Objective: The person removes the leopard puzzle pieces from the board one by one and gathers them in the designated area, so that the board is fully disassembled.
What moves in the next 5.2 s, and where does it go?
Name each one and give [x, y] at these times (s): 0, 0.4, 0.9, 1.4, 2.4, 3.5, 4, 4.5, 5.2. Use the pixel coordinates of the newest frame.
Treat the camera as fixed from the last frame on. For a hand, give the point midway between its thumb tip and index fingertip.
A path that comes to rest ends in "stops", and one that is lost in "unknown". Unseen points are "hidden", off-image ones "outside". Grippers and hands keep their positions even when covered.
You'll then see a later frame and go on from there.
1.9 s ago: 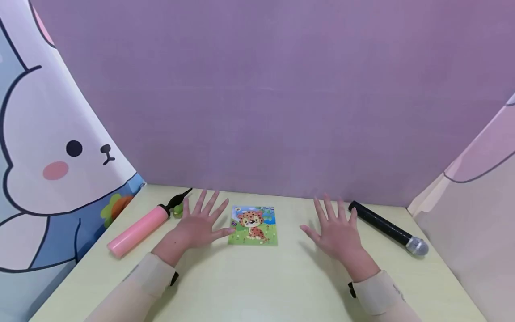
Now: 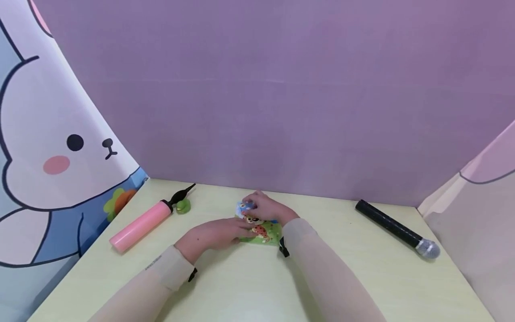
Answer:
blue leopard-ear corner puzzle piece: [244, 208] [244, 209] [244, 209] [243, 210] [244, 209] [280, 196] [298, 213] stops
right hand: [241, 209] [240, 211] [240, 211] [241, 211] [244, 205] [278, 190] [294, 208] [292, 208] [289, 207]

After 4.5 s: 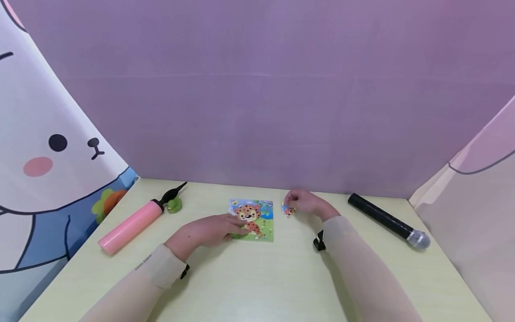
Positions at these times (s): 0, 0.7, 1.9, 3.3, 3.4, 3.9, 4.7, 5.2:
right hand: [285, 204] [282, 203] [245, 206] [244, 210] [244, 210] [242, 209] stops

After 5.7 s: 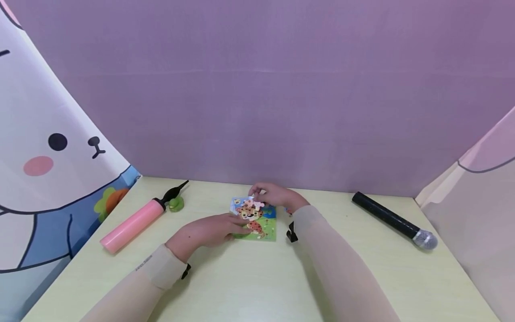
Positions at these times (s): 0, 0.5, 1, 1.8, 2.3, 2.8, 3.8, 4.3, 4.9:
leopard-forehead puzzle piece: [254, 205] [270, 198] [300, 204] [308, 208] stops
right hand: [250, 198] [269, 193] [297, 199] [304, 205] [304, 204] [294, 195] [261, 207] stops

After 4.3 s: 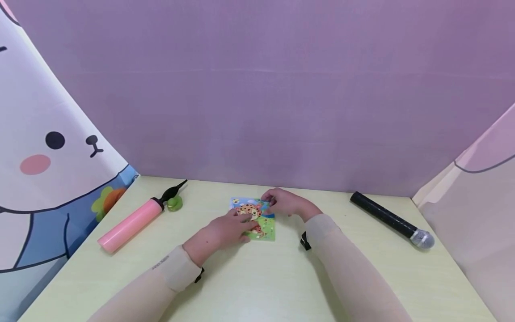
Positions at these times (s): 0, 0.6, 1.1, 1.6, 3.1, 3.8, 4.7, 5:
blue-green corner puzzle piece: [266, 207] [267, 206] [267, 205] [266, 204] [325, 211] stops
right hand: [261, 207] [261, 208] [261, 206] [260, 205] [323, 207] [321, 209] [317, 201] [295, 197]

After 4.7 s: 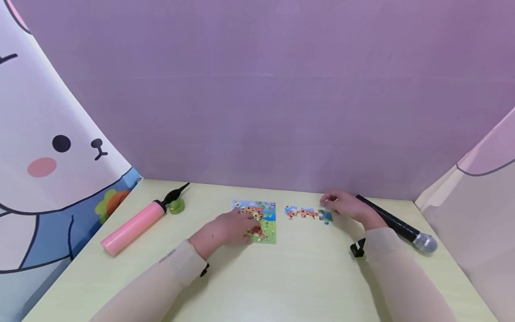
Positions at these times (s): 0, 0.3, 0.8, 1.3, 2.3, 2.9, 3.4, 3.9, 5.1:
green leopard-cheek puzzle piece: hidden hidden [239, 220] [238, 220] [237, 218] [237, 215] [242, 207] [265, 200] [293, 224]
left hand: [254, 234] [251, 226] [234, 215] stops
right hand: [319, 204] [296, 200] [250, 210] [237, 215] [236, 215] [235, 212] [237, 202] [260, 197] [285, 222]

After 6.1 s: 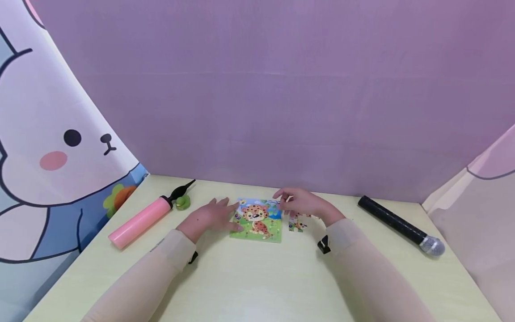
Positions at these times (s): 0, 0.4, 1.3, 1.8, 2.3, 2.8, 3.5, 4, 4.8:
leopard-face center puzzle piece: [258, 218] [258, 218] [257, 218] [257, 218] [256, 218] [256, 215] [258, 215] [274, 207] [313, 219]
right hand: [274, 203] [259, 206] [255, 215] [256, 217] [257, 214] [258, 211] [262, 205] [276, 199] [313, 211]

